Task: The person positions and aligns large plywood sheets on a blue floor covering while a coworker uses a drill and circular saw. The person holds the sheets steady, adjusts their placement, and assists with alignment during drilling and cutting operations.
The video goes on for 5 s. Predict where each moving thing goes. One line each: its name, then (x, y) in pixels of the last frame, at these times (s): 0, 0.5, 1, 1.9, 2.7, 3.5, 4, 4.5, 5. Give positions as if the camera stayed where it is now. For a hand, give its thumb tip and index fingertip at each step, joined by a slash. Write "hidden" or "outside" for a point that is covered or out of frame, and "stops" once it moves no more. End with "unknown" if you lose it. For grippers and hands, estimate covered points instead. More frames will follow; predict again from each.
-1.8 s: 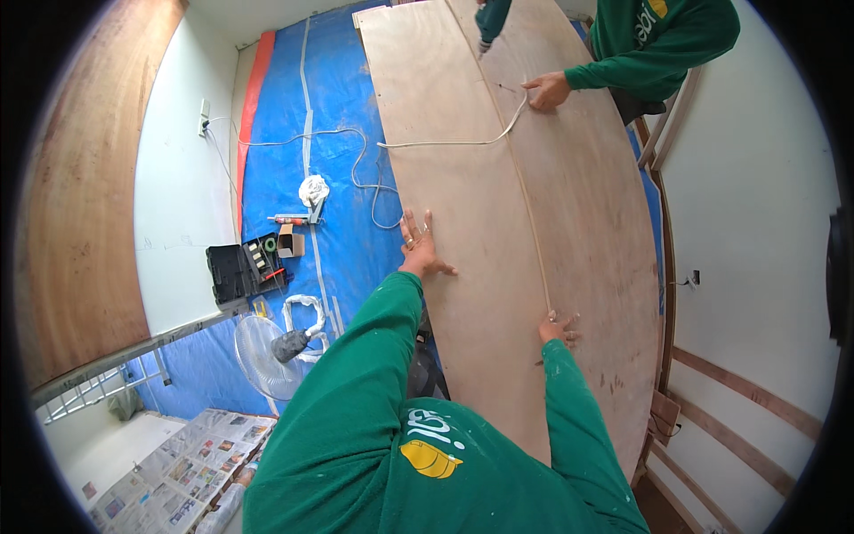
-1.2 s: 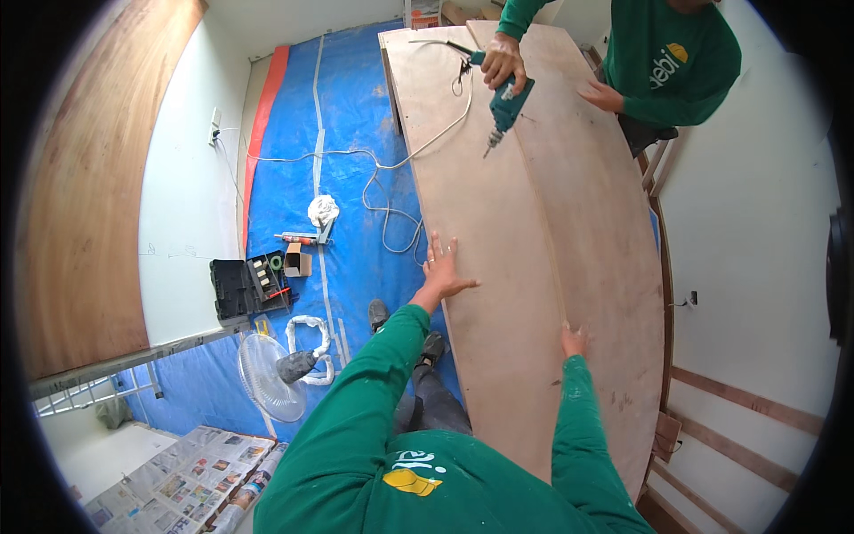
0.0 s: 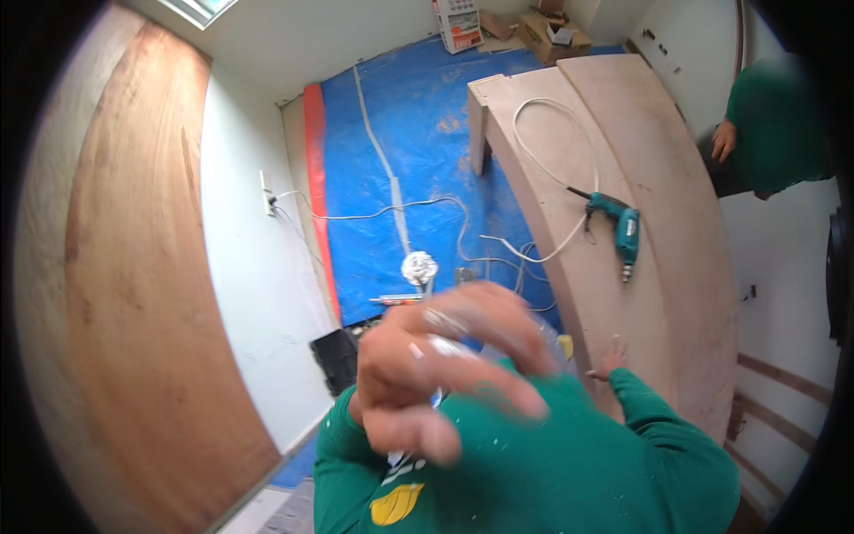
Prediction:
right hand: (590, 373)/(607, 350) (537, 289)/(532, 278) (481, 209)/(473, 205) (458, 65)/(463, 71) (408, 39)/(415, 53) (381, 38)/(381, 54) (388, 111)/(385, 124) (459, 132)/(453, 144) (486, 130)/(466, 141)

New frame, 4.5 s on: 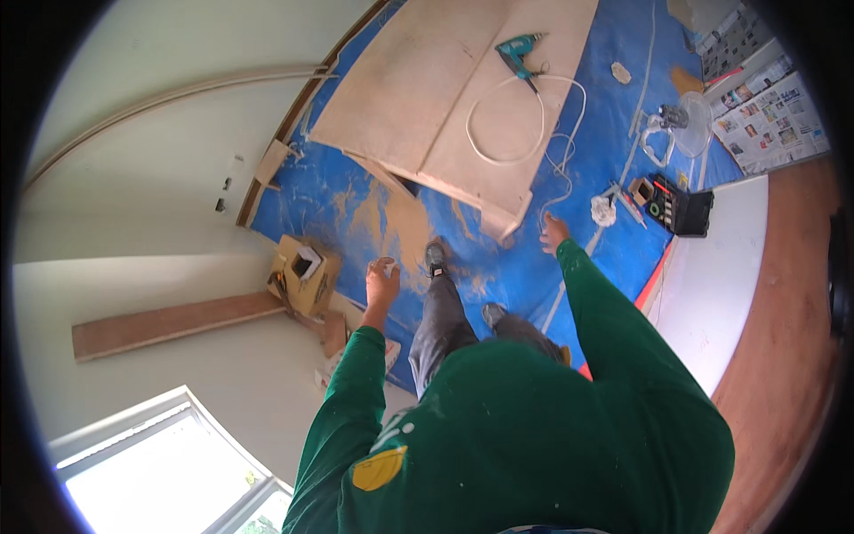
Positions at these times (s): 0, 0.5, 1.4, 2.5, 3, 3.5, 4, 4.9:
left hand: (397, 263)/(391, 259) (374, 162)/(379, 178) (374, 150)/(374, 172) (378, 151)/(376, 172) (384, 148)/(381, 168) stops
right hand: (545, 212)/(545, 219) (525, 192)/(544, 203) (529, 188)/(544, 204) (530, 189)/(546, 205) (532, 184)/(548, 201) (528, 174)/(544, 189) (530, 176)/(546, 191) (410, 128)/(424, 114)

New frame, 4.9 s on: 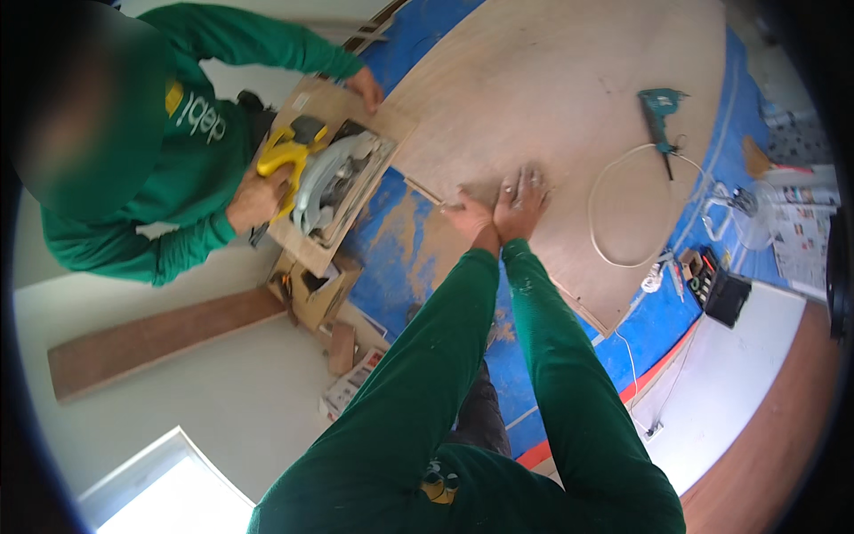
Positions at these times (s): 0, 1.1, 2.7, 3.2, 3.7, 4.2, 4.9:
left hand: (459, 186)/(445, 204) (341, 387)/(342, 388) (341, 381)/(341, 381) (349, 379)/(348, 375) (356, 388)/(356, 386) (361, 387)/(362, 387) (364, 380)/(368, 380)

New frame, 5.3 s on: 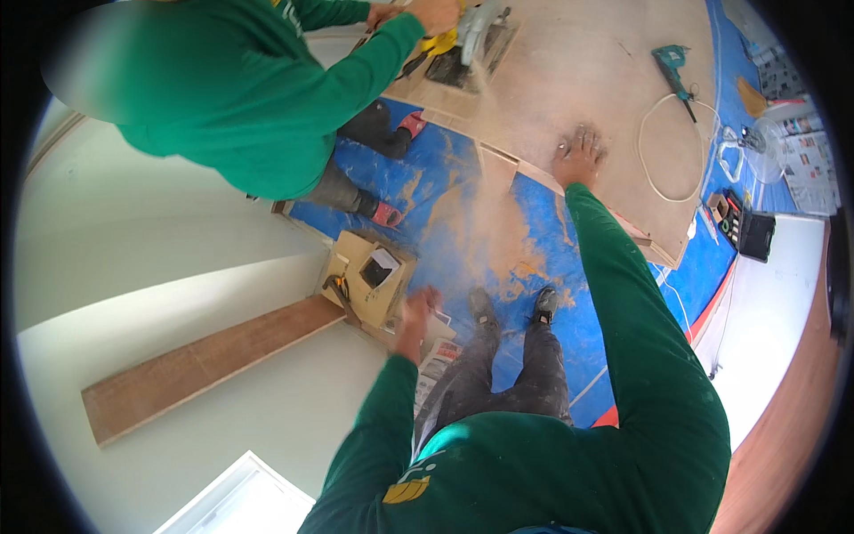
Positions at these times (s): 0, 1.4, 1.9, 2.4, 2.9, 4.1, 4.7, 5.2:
long narrow plywood strip: hidden (443, 113) (462, 79) (508, 20) outside outside stops
left hand: (428, 289)/(435, 293) (440, 117)/(440, 115) (448, 106)/(443, 103) (456, 105)/(454, 108) (462, 103)/(460, 104) (469, 84)/(463, 95) stops
right hand: (564, 142)/(583, 126) (566, 140)/(585, 122) (571, 133)/(591, 117) (583, 132)/(601, 115) stops

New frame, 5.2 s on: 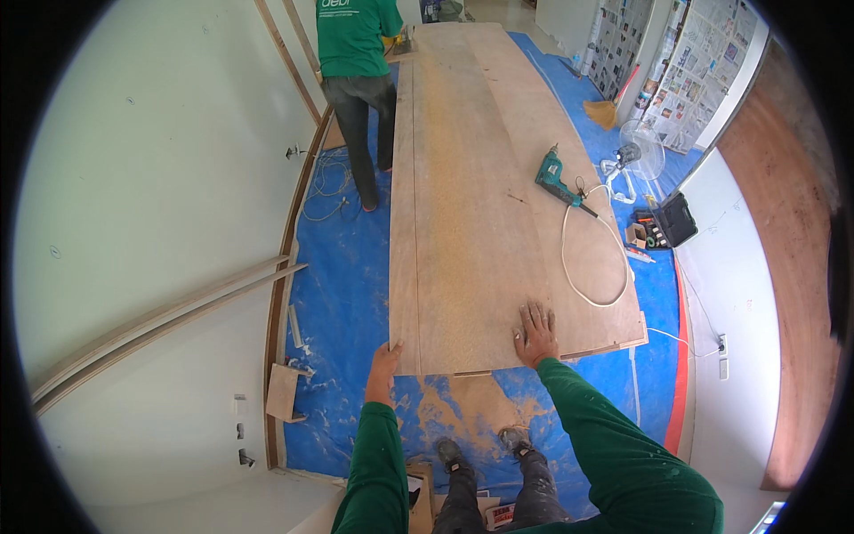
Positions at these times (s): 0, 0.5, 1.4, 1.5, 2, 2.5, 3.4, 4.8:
long narrow plywood strip: (403, 184) (404, 186) (402, 187) (403, 187) (401, 184) (396, 186) (387, 187) (374, 216)
left hand: (402, 340)/(400, 343) (399, 333)/(395, 345) (399, 332)/(395, 350) (398, 332)/(395, 351) (397, 332)/(391, 348) (391, 334)/(388, 352) (384, 336)/(381, 353) (361, 355)/(364, 372)

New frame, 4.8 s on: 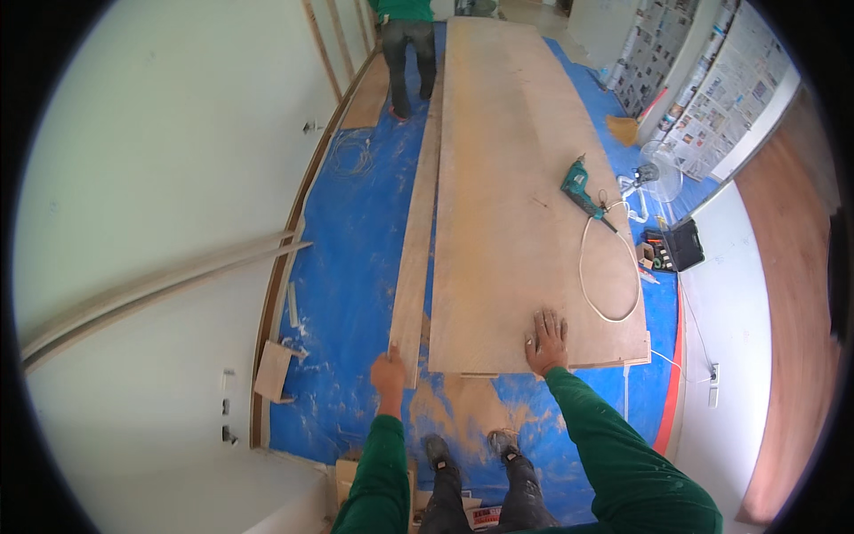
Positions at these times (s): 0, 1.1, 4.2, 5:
long narrow plywood strip: (423, 200) (186, 438) (200, 272) (200, 272)
teal corded electric drill: (575, 183) (575, 183) (575, 183) (571, 208)
right hand: (530, 338)/(540, 312) (320, 335)/(286, 301) (576, 362)/(579, 346) (602, 217)/(612, 197)

